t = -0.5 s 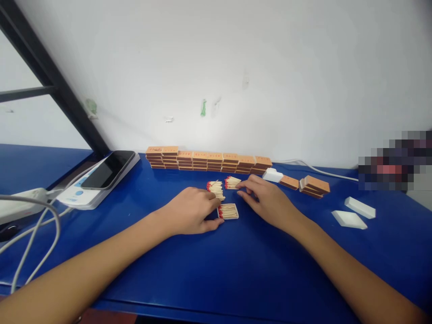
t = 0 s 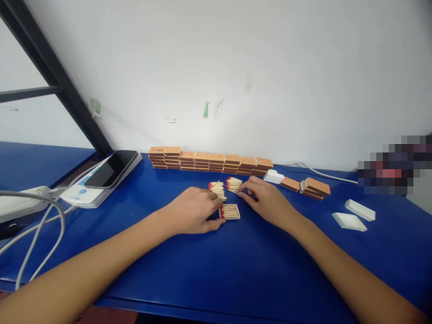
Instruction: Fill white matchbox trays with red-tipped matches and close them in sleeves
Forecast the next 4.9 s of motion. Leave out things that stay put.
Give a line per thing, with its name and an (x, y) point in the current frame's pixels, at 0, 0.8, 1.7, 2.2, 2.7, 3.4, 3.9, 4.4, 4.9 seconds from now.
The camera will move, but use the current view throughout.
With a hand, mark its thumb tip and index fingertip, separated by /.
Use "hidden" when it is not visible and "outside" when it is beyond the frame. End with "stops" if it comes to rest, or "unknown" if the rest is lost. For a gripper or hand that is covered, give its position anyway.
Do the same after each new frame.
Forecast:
white matchbox tray full of matches: (230, 212) (230, 212) (230, 212) (230, 212) (230, 212) (230, 212) (228, 207) (229, 197) (231, 197)
orange matchbox sleeve: (290, 184) (290, 184) (290, 184) (290, 184) (290, 184) (290, 184) (288, 183) (255, 196) (251, 195)
few red-tipped matches: hidden hidden (235, 194) (234, 196) (229, 209) hidden hidden hidden hidden
left hand: (224, 221)/(218, 210) (223, 220)/(216, 211) (223, 221)/(218, 210) (223, 220)/(215, 211) (223, 220)/(214, 211) (224, 222)/(217, 211) (222, 214)/(216, 205) (223, 205)/(218, 196) (224, 206)/(222, 194)
right hand: (241, 192)/(240, 195) (241, 195)/(238, 197) (242, 193)/(243, 198) (242, 194)/(244, 199) (234, 204)/(236, 209) (284, 171)/(286, 174) (285, 184)/(290, 181) (256, 203)/(251, 190) (251, 203)/(245, 191)

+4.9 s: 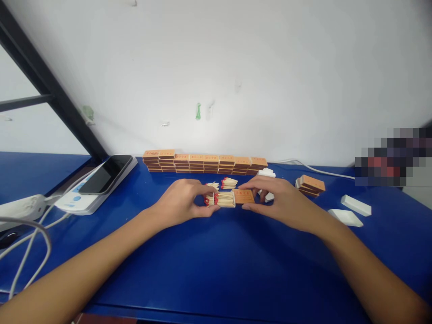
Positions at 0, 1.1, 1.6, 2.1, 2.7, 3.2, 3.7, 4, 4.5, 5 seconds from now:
white matchbox tray full of matches: (224, 199) (215, 210) hidden hidden hidden hidden hidden hidden hidden hidden
orange matchbox sleeve: (244, 196) (226, 211) (218, 174) (183, 154) stops
white matchbox tray: (267, 195) (267, 195) hidden hidden (264, 194) (227, 217) (226, 227) (220, 225) (219, 225) (218, 221)
left hand: (218, 207)/(216, 195) (226, 228)/(221, 207) (218, 196)/(205, 193) (222, 213)/(205, 213) (212, 198)/(197, 201) (221, 227)/(216, 203) (219, 234)/(218, 221) (212, 235)/(212, 220) (213, 237)/(211, 221) (213, 232)/(209, 217)
right hand: (244, 203)/(238, 192) (227, 221)/(220, 203) (218, 179)/(217, 167) (186, 158)/(186, 148) (264, 188)/(276, 190) (233, 224)/(229, 212) (219, 201)/(219, 204) (226, 198)/(229, 201) (228, 199)/(230, 203) (235, 197)/(237, 204)

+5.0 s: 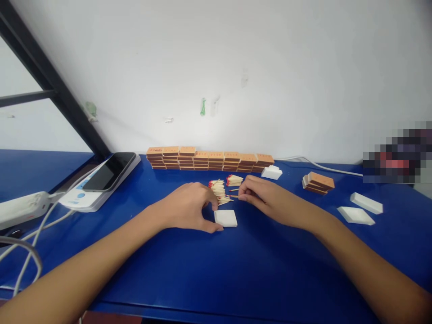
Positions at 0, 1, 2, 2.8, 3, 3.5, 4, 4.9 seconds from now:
white matchbox tray: (225, 218) (222, 218) (225, 217) (227, 220) (227, 212) (220, 206) (222, 213) (222, 213)
red-tipped match: (232, 196) (222, 219) hidden hidden hidden hidden hidden hidden
few red-tipped matches: hidden (227, 203) (224, 215) (226, 218) (227, 216) hidden hidden hidden
left hand: (219, 230)/(215, 214) (216, 230)/(213, 214) (218, 228)/(216, 215) (220, 230)/(219, 217) (220, 218)/(218, 208) (213, 213)/(210, 203) (215, 221)/(211, 210) (216, 222)/(211, 211)
right hand: (241, 194)/(244, 201) (233, 200)/(236, 205) (231, 212)/(231, 215) (230, 211)/(235, 214) (240, 197)/(242, 198) (241, 200)/(244, 205) stops

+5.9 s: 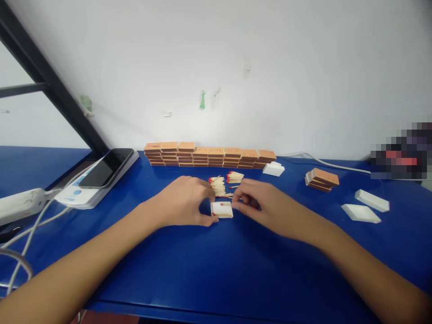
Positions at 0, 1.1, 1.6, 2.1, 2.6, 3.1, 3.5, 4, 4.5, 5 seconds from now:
few red-tipped matches: hidden hidden hidden hidden hidden (227, 200) (226, 200) (218, 211) hidden hidden
right hand: (238, 202)/(239, 207) (234, 208)/(234, 212) (235, 196)/(237, 200) (228, 205)/(228, 210) (228, 199)/(226, 201) (234, 197)/(236, 201) (231, 201)/(233, 203) (225, 206)/(229, 209) (229, 200)/(230, 204) (229, 198)/(231, 201)

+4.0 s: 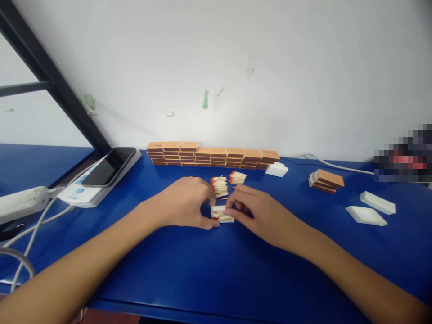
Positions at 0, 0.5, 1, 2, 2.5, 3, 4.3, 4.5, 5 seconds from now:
few red-tipped matches: hidden hidden (224, 200) (229, 200) (221, 212) hidden hidden hidden hidden
right hand: (228, 207)/(232, 210) (232, 200)/(233, 204) (231, 199)/(233, 202) (239, 200)/(242, 205) (235, 199)/(238, 203) (230, 199)/(228, 202) (233, 196)/(235, 200) (237, 194)/(240, 199) (227, 198)/(225, 200)

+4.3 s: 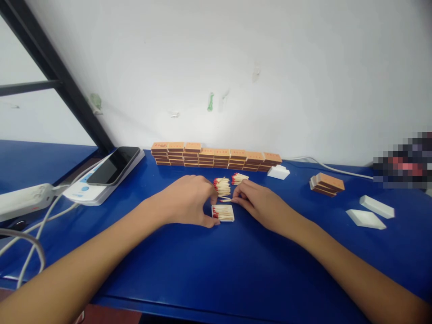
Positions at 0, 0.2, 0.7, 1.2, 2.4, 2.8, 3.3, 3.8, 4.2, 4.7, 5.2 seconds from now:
right hand: (236, 197)/(238, 201) (240, 195)/(243, 200) (231, 199)/(228, 201) (230, 201)/(230, 203) (230, 197)/(233, 201) (228, 199)/(230, 201) (232, 204)/(234, 208) (231, 197)/(232, 200) (233, 199)/(235, 203) (231, 201)/(232, 207) (232, 195)/(230, 196)

